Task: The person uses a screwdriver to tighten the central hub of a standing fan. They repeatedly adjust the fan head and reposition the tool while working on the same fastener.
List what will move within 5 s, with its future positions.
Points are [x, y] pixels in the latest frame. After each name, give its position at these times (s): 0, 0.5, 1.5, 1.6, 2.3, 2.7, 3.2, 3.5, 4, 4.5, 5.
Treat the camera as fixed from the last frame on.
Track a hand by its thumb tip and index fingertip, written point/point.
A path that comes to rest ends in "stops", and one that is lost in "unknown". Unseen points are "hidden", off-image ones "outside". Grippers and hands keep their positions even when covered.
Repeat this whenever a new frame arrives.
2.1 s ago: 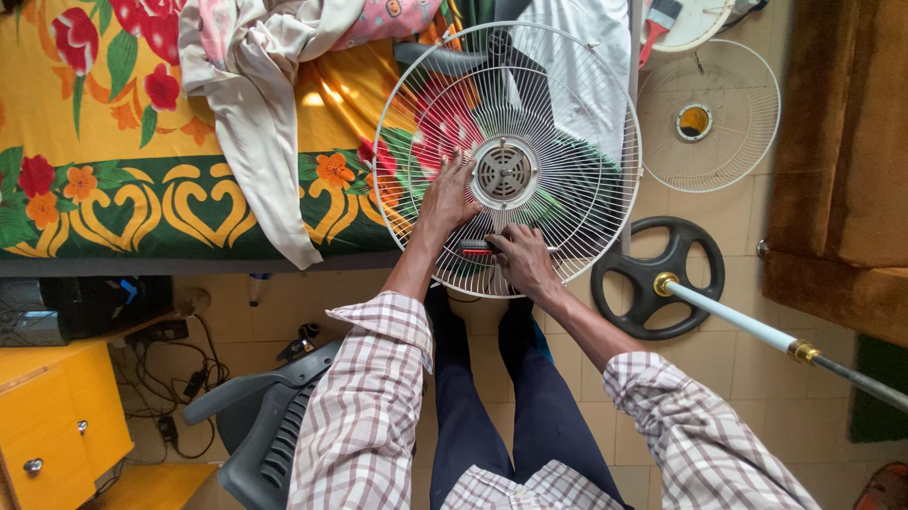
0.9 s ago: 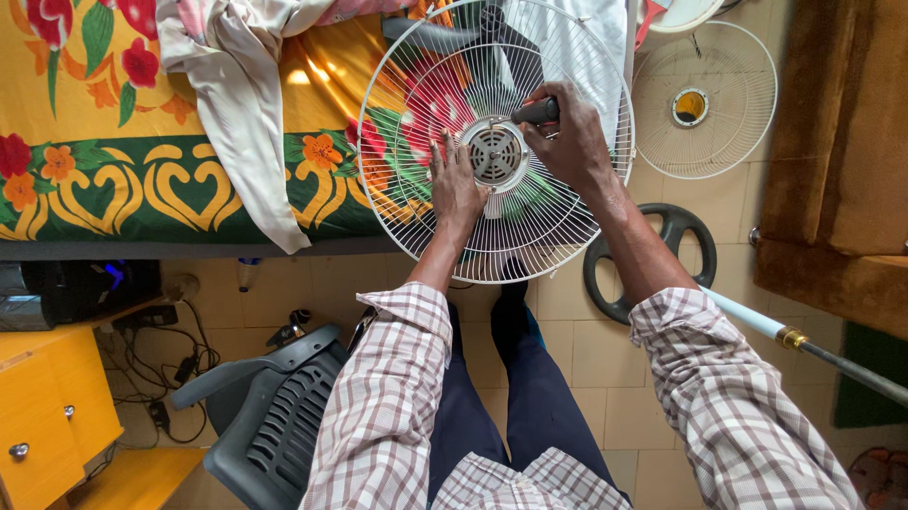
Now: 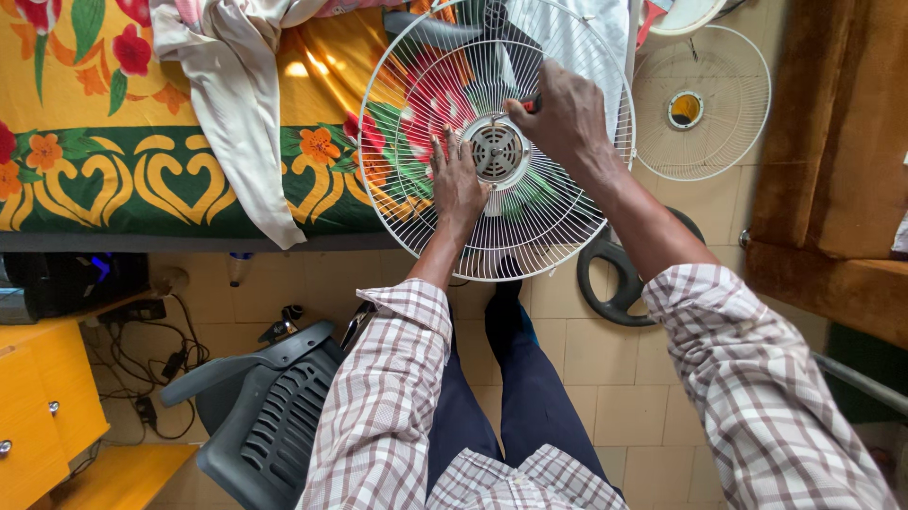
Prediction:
black and red screwdriver: [526, 106] [523, 99] [518, 100] [513, 96] [513, 100] [511, 98] [523, 92] [527, 98] [520, 95] [515, 89] [513, 92]
right hand: [511, 105]/[540, 89] [509, 102]/[522, 90] [507, 101]/[517, 66] [510, 108]/[509, 65] [512, 108]/[504, 72] [505, 95]/[512, 68] [514, 99]/[527, 67] [517, 102]/[525, 70] [520, 105]/[517, 65] stops

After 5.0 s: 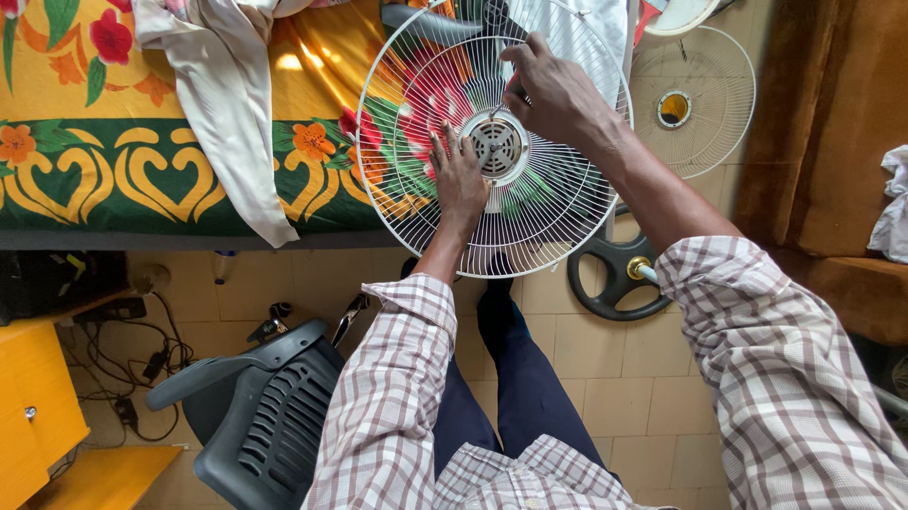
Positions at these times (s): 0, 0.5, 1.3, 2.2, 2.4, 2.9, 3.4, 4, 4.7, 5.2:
left hand: [480, 176]/[460, 139] [485, 177]/[460, 140] [487, 183]/[460, 138] [485, 185]/[454, 139] [483, 182]/[456, 136] [483, 183]/[456, 140] [480, 181]/[456, 138] [485, 181]/[459, 138] [462, 182]/[463, 138] [411, 256]/[379, 247]
right hand: [506, 100]/[513, 57] [506, 94]/[516, 41] [503, 91]/[516, 46] [492, 98]/[506, 48] [490, 88]/[512, 55] [500, 99]/[502, 40] [498, 79]/[507, 34] [503, 91]/[490, 46] [522, 94]/[523, 92] [526, 90]/[536, 97]

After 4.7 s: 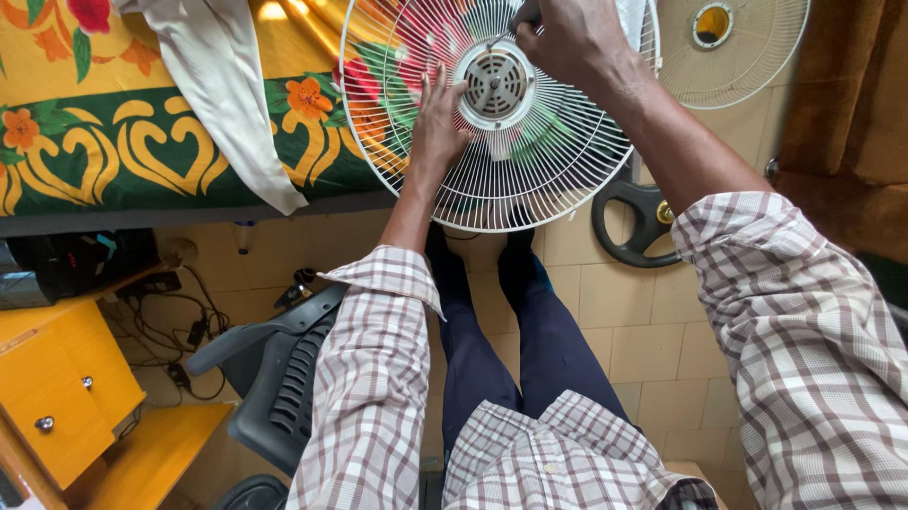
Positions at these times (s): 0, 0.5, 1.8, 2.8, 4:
black and red screwdriver: [525, 16] [519, 25] [516, 59] [511, 25] [502, 16]
left hand: [469, 135]/[468, 85] [418, 218]/[386, 211] [486, 229]/[467, 201] stops
right hand: [526, 26]/[527, 24] [532, 21]/[544, 28] [509, 58]/[520, 30] [503, 20]/[512, 22] [513, 4]/[512, 9]

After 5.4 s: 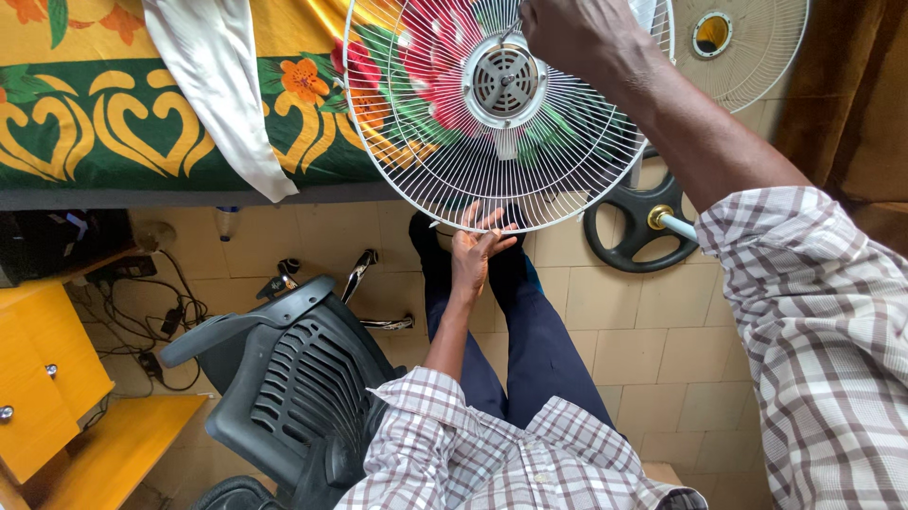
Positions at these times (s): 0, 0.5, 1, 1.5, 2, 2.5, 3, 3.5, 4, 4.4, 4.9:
black and red screwdriver: [521, 20] [520, 19] [508, 42] [494, 68] [490, 91] [490, 91] [489, 91] [497, 78] [482, 60] [488, 64] [479, 64]
left hand: [493, 230]/[475, 203] [476, 222]/[458, 198] [479, 221]/[463, 194] [480, 220]/[467, 195] [480, 220]/[468, 196] [484, 219]/[470, 194] [484, 218]/[470, 194] [515, 183]/[494, 134] [526, 176]/[525, 119] [515, 171]/[525, 118] [513, 168]/[520, 117]

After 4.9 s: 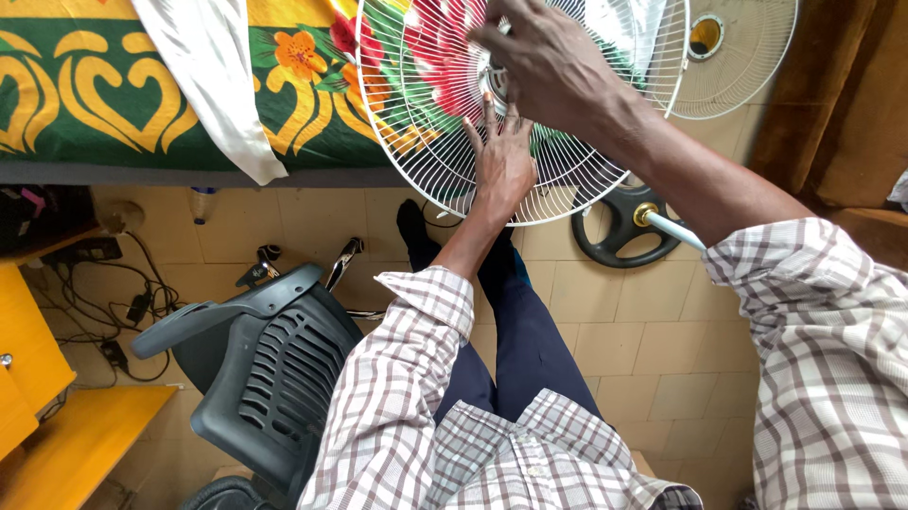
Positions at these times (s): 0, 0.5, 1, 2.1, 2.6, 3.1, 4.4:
black and red screwdriver: [499, 51] [505, 52] [508, 53] [623, 123] [580, 132] [560, 122] [563, 113]
left hand: [517, 162]/[526, 110] [516, 160]/[528, 105] [516, 159]/[529, 106] [485, 157]/[512, 111] [477, 157]/[508, 117] [483, 155]/[510, 111] [492, 151]/[510, 110]
right hand: [502, 70]/[480, 23] [513, 62]/outside [519, 56]/[494, 16] [612, 131]/[638, 105] [569, 139]/[582, 118] [561, 138]/[560, 106] [561, 132]/[559, 67]

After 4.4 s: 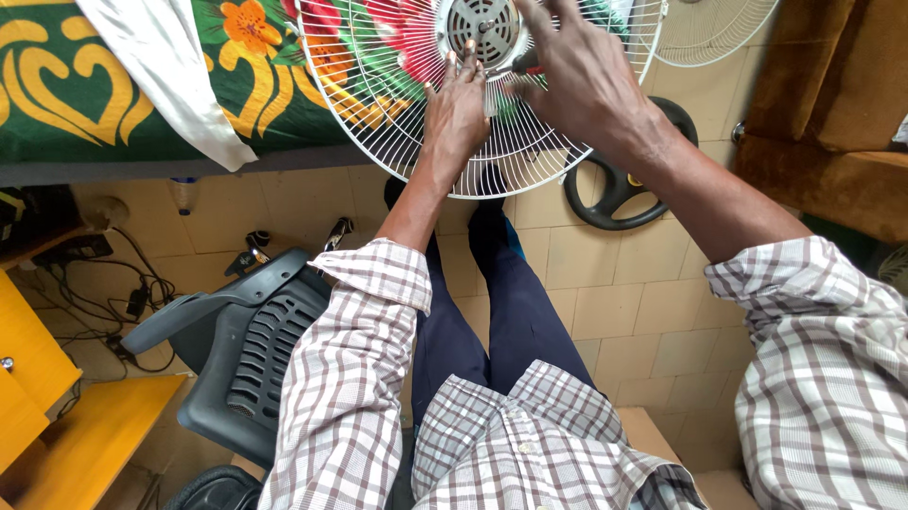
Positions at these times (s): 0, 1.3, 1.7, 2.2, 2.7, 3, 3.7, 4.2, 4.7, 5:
black and red screwdriver: [526, 61] [580, 9] [576, 10] [563, 8] [567, 1] [558, 11] stops
right hand: [527, 84]/[516, 6] [585, 29]/[599, 6] [569, 17]/outside [582, 18]/[565, 2] [573, 9]/[572, 0] [572, 15]/[563, 1] [574, 23]/[572, 21] [566, 20]/[580, 19] [569, 22]/[565, 5] [573, 18]/[573, 7]

